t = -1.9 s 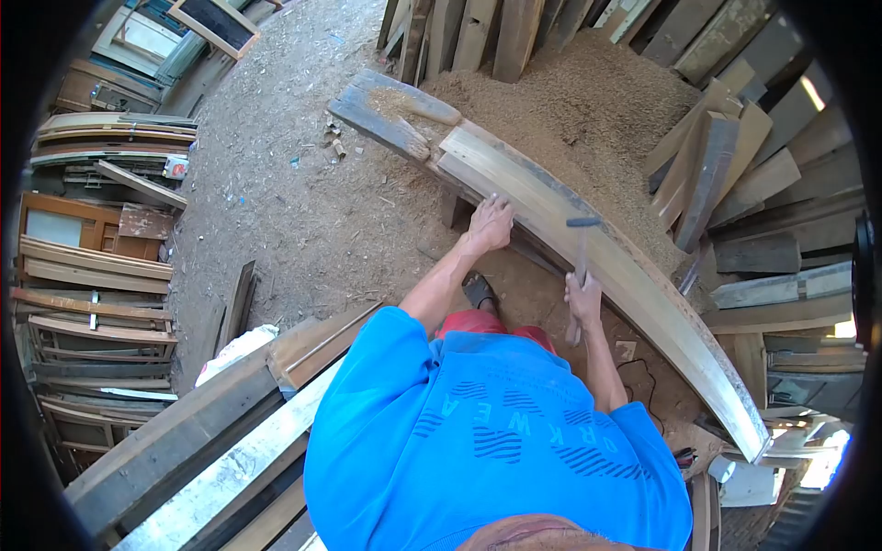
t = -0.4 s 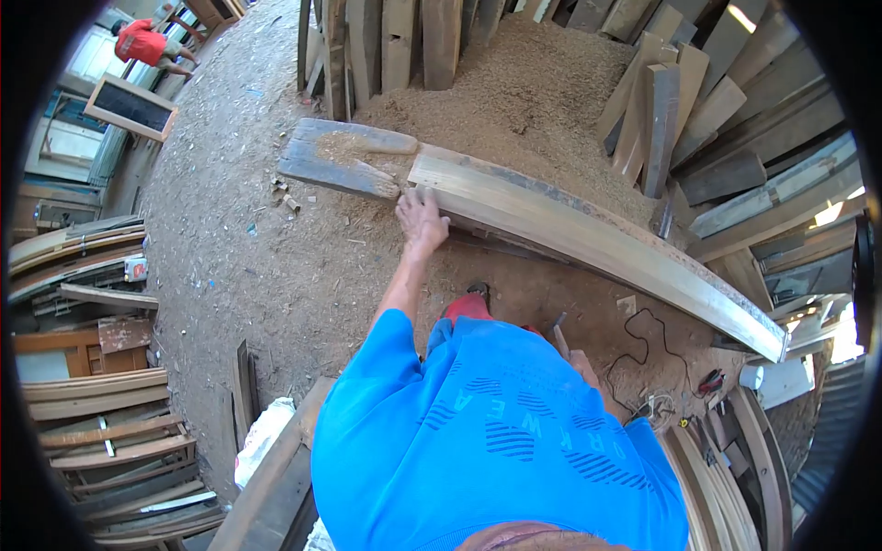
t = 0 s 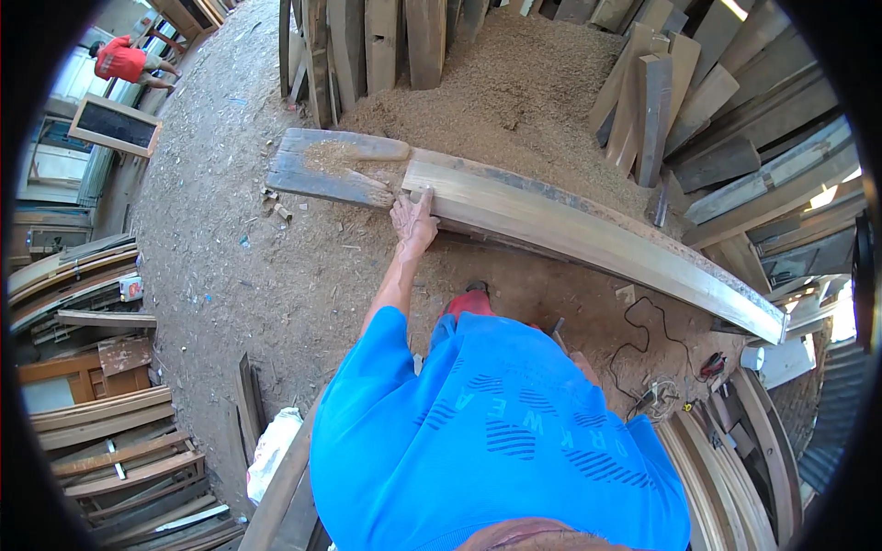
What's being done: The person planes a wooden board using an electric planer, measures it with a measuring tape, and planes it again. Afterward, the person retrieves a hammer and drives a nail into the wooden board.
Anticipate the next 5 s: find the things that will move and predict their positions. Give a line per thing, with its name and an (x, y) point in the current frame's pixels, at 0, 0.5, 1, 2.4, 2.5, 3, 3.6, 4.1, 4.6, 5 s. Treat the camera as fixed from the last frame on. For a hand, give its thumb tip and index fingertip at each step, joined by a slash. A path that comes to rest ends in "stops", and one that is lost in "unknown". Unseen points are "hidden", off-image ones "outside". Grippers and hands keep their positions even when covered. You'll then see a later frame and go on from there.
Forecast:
hammer with wooden handle: (560, 337) (555, 332) (571, 326) (506, 194) (506, 192) (506, 192) (497, 190) (446, 151) (452, 162) (448, 147)
small dark metal nail: hidden hidden hidden (406, 196) (407, 192) (412, 190) (423, 183) stops
left hand: (434, 221)/(428, 188) (434, 220)/(426, 192) (438, 221)/(429, 196) (411, 189)/(410, 185) (413, 186)/(412, 183) (417, 185)/(415, 184) (425, 184)/(424, 181) stops
right hand: (562, 363)/(567, 361) (557, 355)/(558, 356) (572, 350)/(571, 354) (512, 211)/(523, 212) (510, 209)/(521, 211) (510, 210)/(521, 211) (509, 207)/(515, 203) (477, 164)/(456, 138) (483, 170)/(464, 151) (479, 158)/(463, 138)

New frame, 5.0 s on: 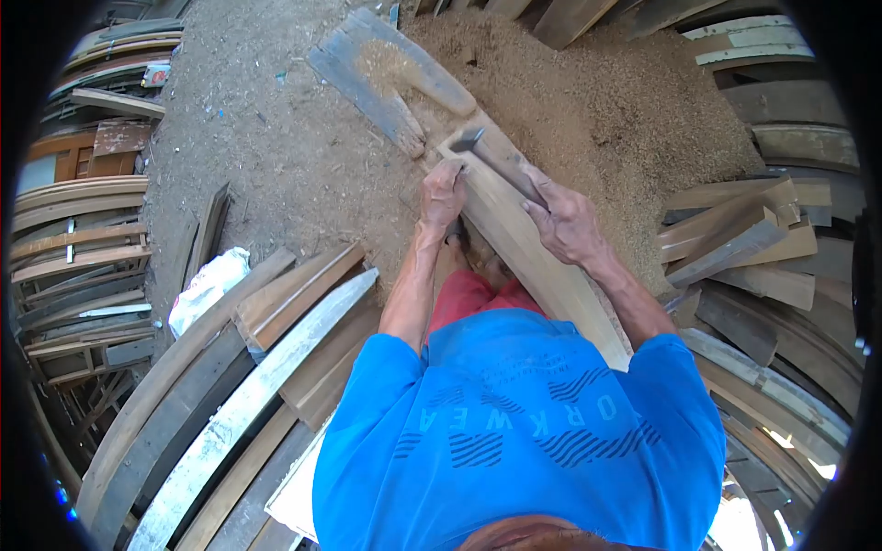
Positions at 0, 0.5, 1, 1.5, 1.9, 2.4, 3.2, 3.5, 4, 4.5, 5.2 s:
hammer with wooden handle: (503, 167) (506, 140) (540, 176) (527, 203) (526, 190) (528, 181) (518, 194) stops
long pale wooden board: (543, 262) (543, 262) (543, 262) (538, 261) (538, 255) (534, 256) (524, 257) (519, 254) (516, 248) (520, 253) (552, 283)
small dark metal nail: (463, 167) (461, 164) (448, 152) hidden hidden hidden hidden (428, 188) (427, 190) (410, 183) hidden
left hand: (464, 168)/(463, 167) (466, 166)/(463, 164) (451, 148)/(454, 154) (450, 152)/(451, 162) (445, 182)/(424, 184) (467, 189)/(440, 193) (463, 179)/(426, 179) (448, 179)/(429, 181) (445, 181)/(428, 184) (414, 182)/(410, 182) (455, 166)/(441, 142)
right hand: (527, 205)/(528, 168) (513, 176)/(516, 162) (535, 198)/(534, 200) (530, 227)/(540, 226) (530, 216)/(545, 210) (525, 203)/(541, 204) (514, 224)/(532, 210) stops

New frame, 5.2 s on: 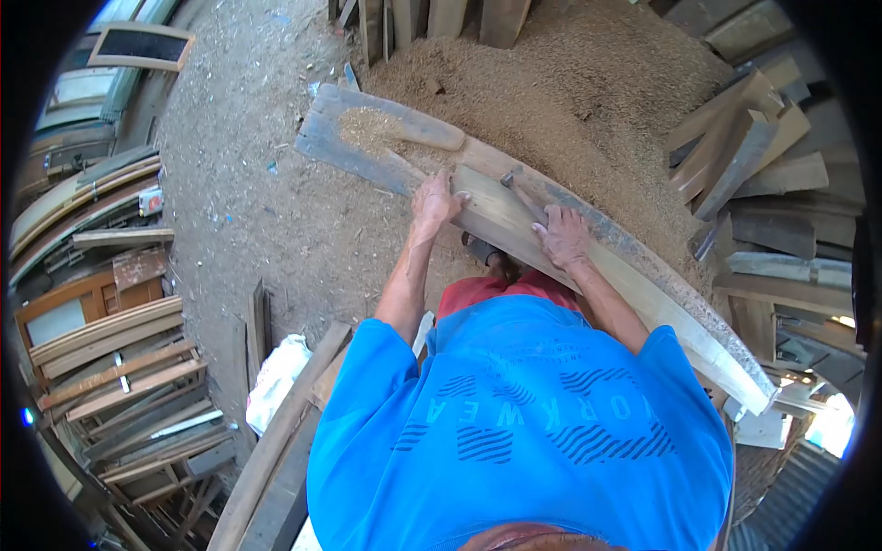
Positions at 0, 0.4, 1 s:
hammer with wooden handle: (529, 205) (540, 194) (572, 279)
long pale wooden board: (593, 269) (608, 284) (605, 290)
left hand: (468, 198)/(447, 180) (466, 195)/(443, 179) (478, 173)/(474, 172)
right hand: (536, 229)/(549, 213) (542, 216)/(559, 213) (561, 294)/(561, 297)

